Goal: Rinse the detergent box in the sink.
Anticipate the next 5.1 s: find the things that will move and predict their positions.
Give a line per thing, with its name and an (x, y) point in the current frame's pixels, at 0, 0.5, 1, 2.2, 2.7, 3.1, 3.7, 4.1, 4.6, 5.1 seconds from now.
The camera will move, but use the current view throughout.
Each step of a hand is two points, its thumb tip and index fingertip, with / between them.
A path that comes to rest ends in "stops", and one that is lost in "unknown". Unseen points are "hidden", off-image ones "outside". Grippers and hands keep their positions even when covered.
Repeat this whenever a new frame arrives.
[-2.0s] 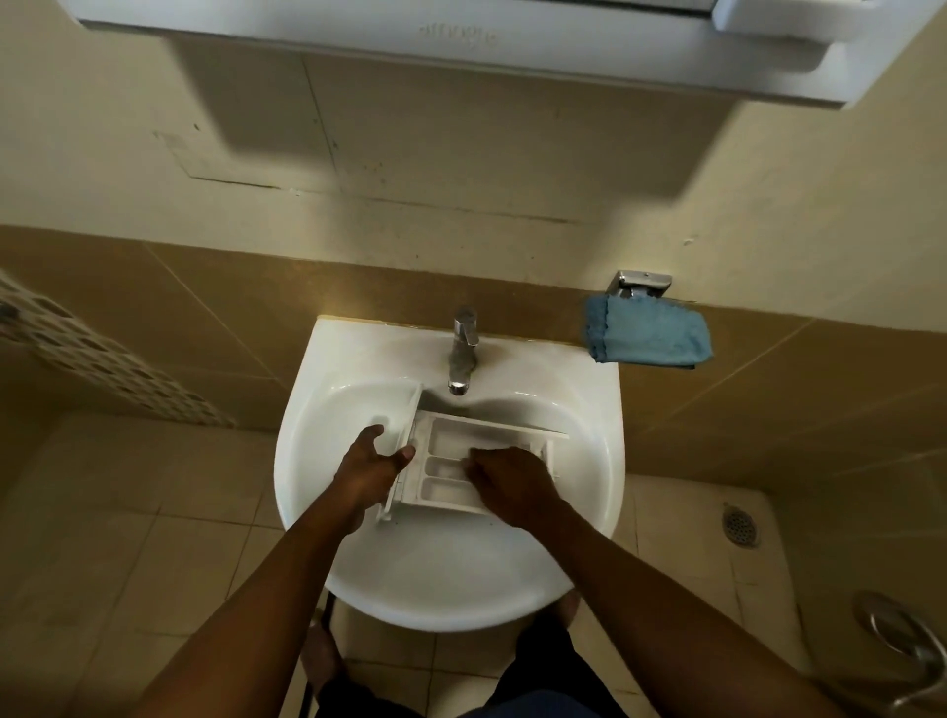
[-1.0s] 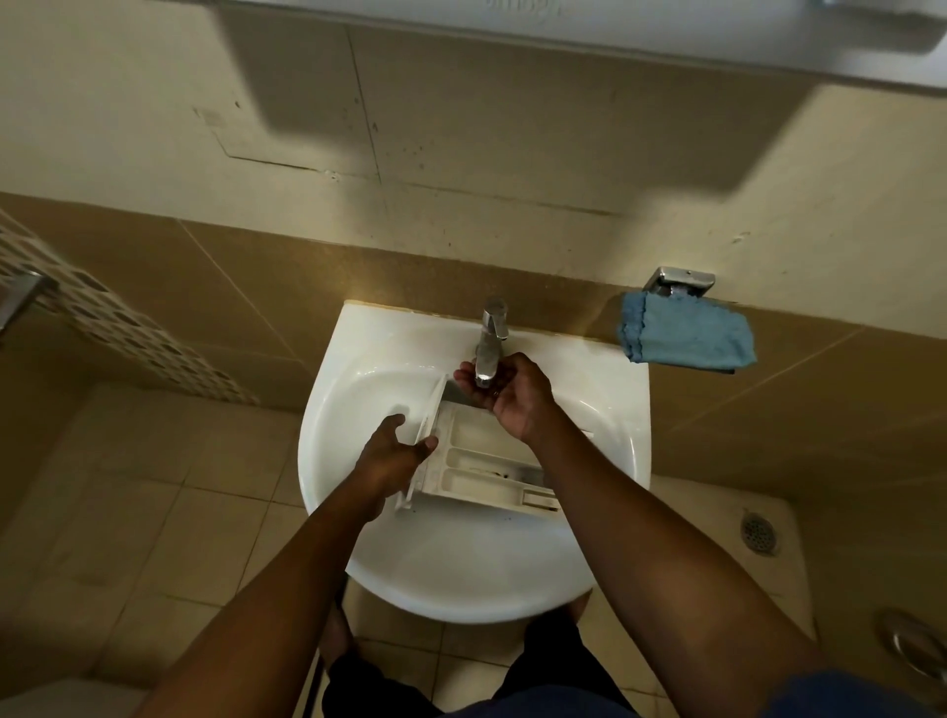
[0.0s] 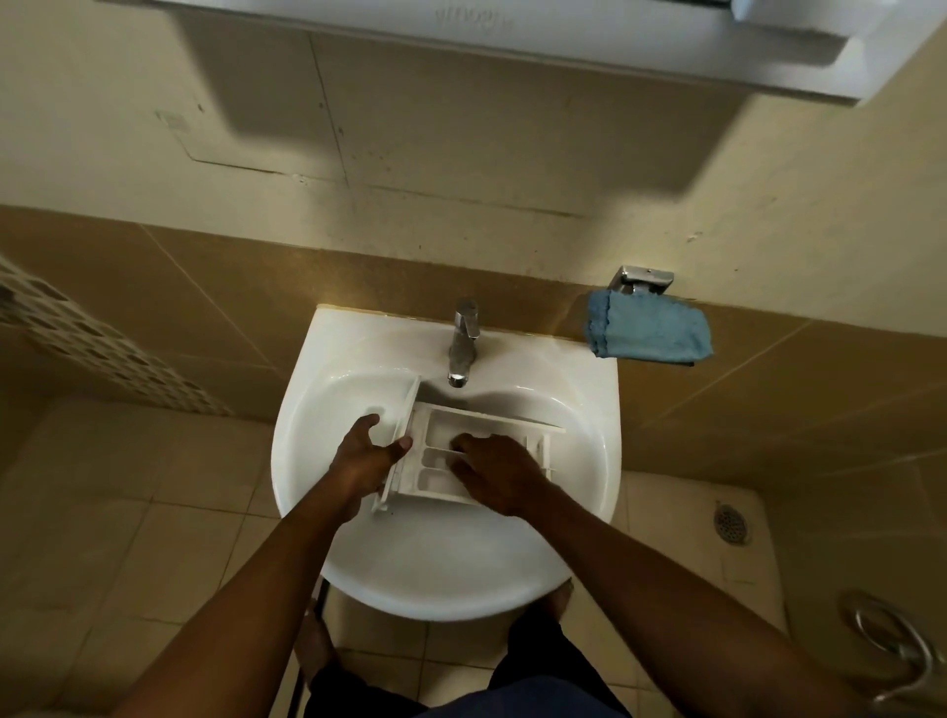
right hand: (451, 457)/(459, 449) (423, 446)/(430, 444) (477, 370)/(458, 391) (471, 438)/(489, 446) (489, 453)/(509, 459) (442, 462)/(444, 445) (466, 367)/(446, 376) (465, 366)/(438, 373) (448, 457)/(449, 447) (420, 442)/(429, 439)

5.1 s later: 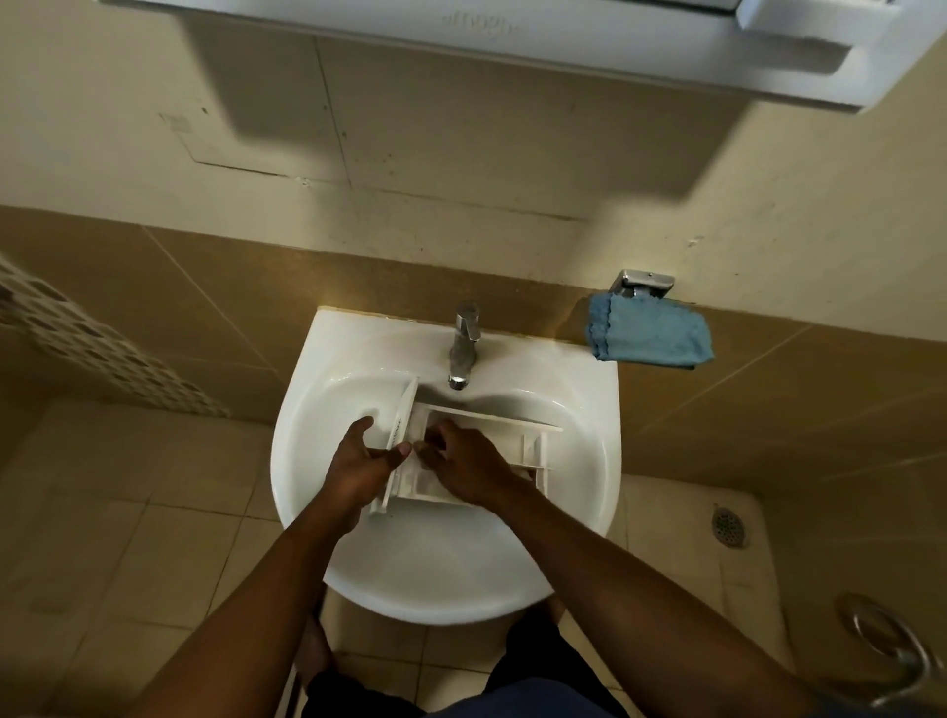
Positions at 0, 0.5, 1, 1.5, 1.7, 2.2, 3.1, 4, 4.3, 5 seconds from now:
right hand: (419, 445)/(428, 442) (420, 443)/(439, 446) (480, 433)/(493, 457) (467, 359)/(438, 361) (466, 362)/(440, 363) (469, 450)/(471, 459) (444, 439)/(473, 466) (470, 360)/(442, 359) (445, 411)/(434, 431) (420, 462)/(418, 436)

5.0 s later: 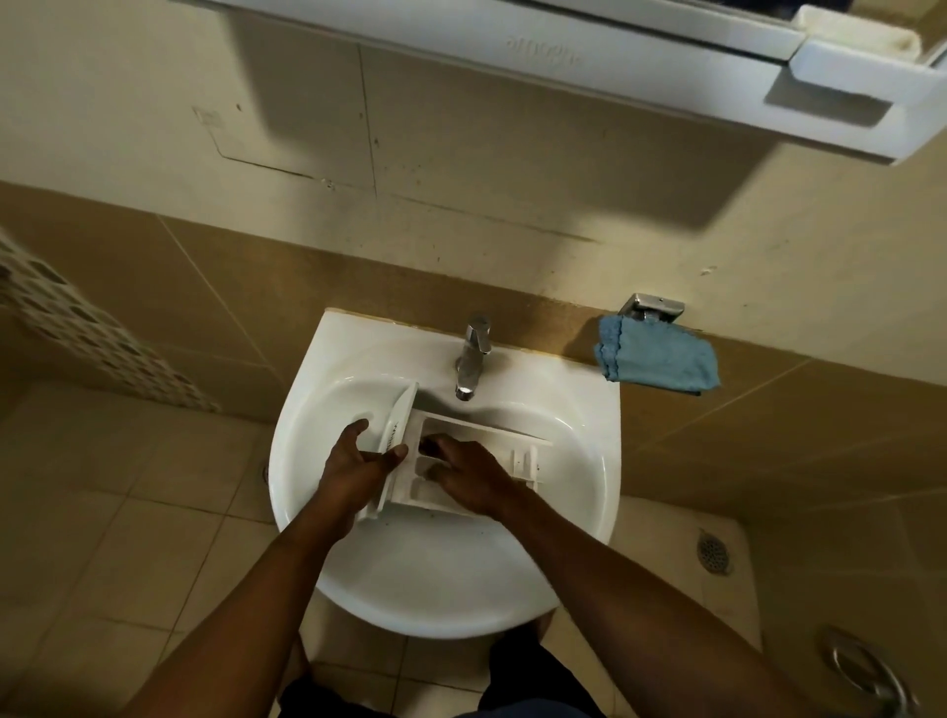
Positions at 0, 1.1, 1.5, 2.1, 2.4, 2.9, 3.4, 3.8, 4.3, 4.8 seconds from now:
right hand: (423, 470)/(422, 444) (475, 369)/(443, 376) (477, 371)/(449, 370) (447, 475)/(442, 462) (506, 441)/(503, 450) (521, 466)/(523, 448) (511, 493)/(518, 438) (498, 485)/(512, 439) (475, 378)/(454, 378) (474, 391)/(452, 404)

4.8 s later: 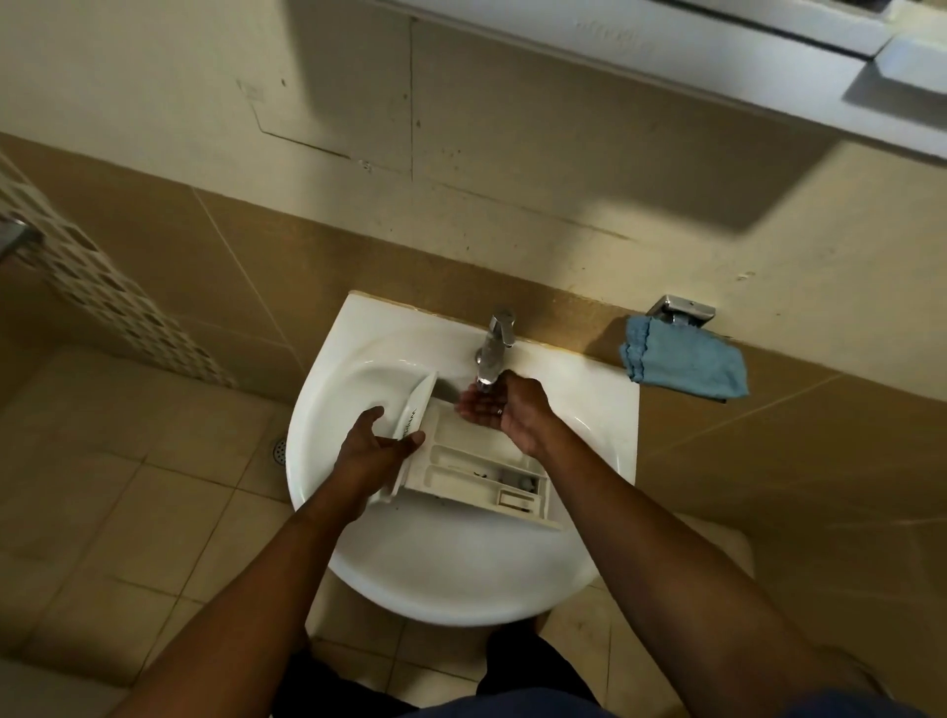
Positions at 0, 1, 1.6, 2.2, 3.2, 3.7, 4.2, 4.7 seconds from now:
right hand: (492, 383)/(469, 394) (477, 468)/(490, 450) (516, 493)/(533, 450) (518, 494)/(536, 450) (484, 377)/(459, 377) (490, 363)/(464, 361) (452, 418)/(436, 448) (466, 489)/(462, 465)

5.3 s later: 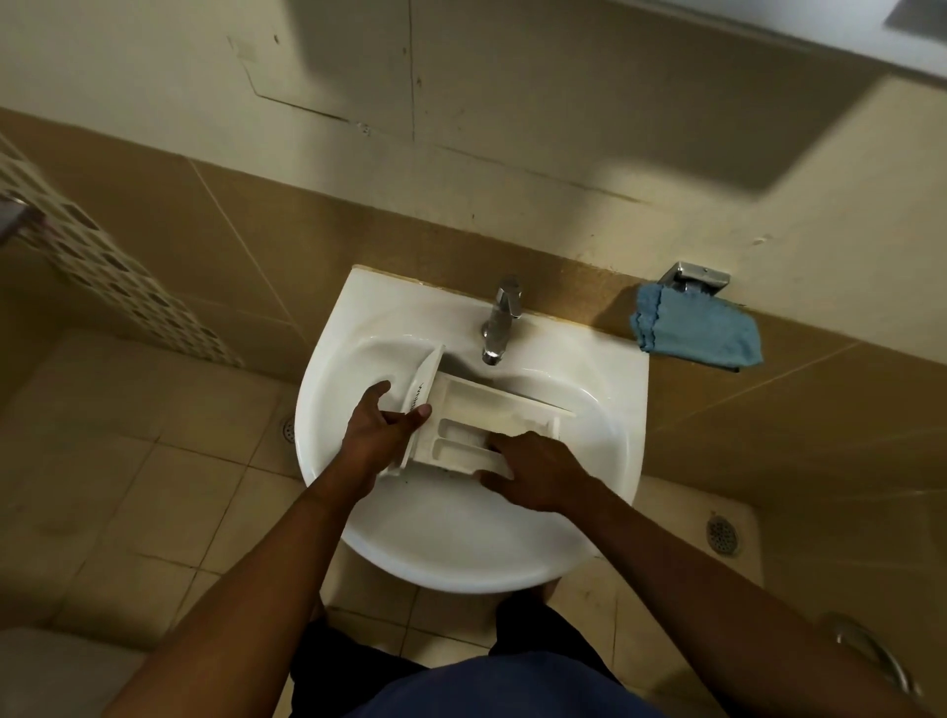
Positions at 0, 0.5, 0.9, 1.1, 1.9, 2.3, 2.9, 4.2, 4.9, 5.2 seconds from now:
left hand: (427, 404)/(388, 382) (427, 405)/(390, 382) (427, 406)/(389, 383) (426, 404)/(387, 383) (428, 403)/(390, 383) (427, 403)/(390, 381) (429, 404)/(390, 382) (427, 378)/(402, 377) (423, 378)/(406, 388) (425, 377)/(409, 387)
right hand: (478, 473)/(494, 448) (483, 454)/(496, 454) (493, 355)/(471, 358) (491, 346)/(467, 352) (467, 408)/(451, 426) (490, 459)/(500, 446) (488, 444)/(504, 449) (507, 319)/(474, 325) (497, 379)/(469, 394) (437, 421)/(439, 426)

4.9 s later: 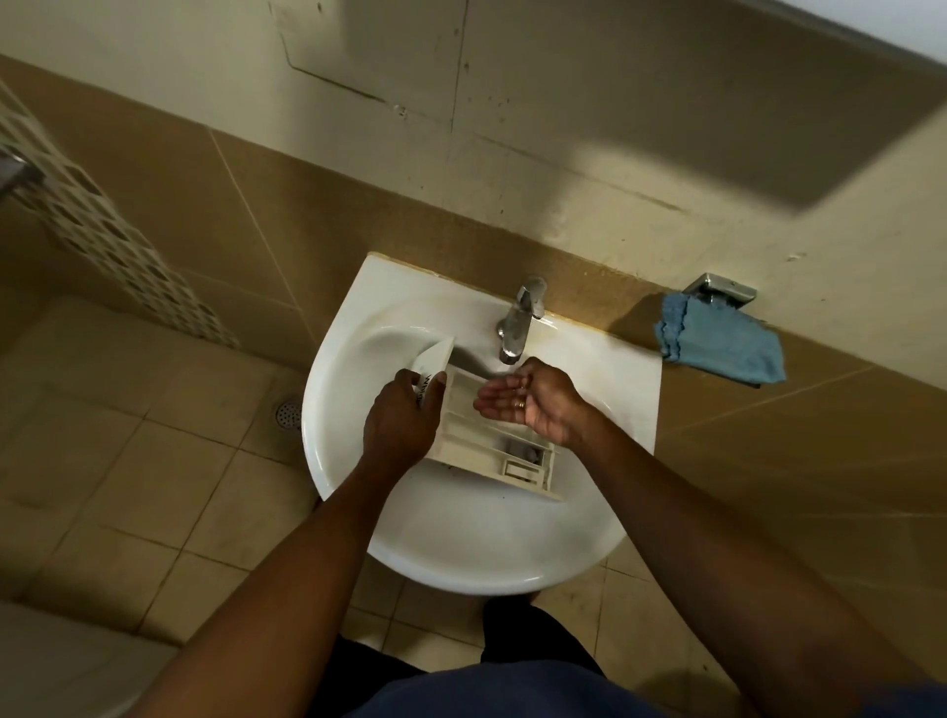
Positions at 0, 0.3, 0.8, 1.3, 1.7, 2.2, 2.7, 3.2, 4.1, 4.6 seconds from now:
right hand: (513, 378)/(482, 392) (450, 418)/(450, 423) (435, 442)/(450, 425) (434, 437)/(453, 430) (491, 403)/(494, 424) (513, 357)/(501, 350) (496, 371)/(471, 384) (509, 425)/(525, 440) (505, 359)/(479, 363) (519, 332)/(489, 328)

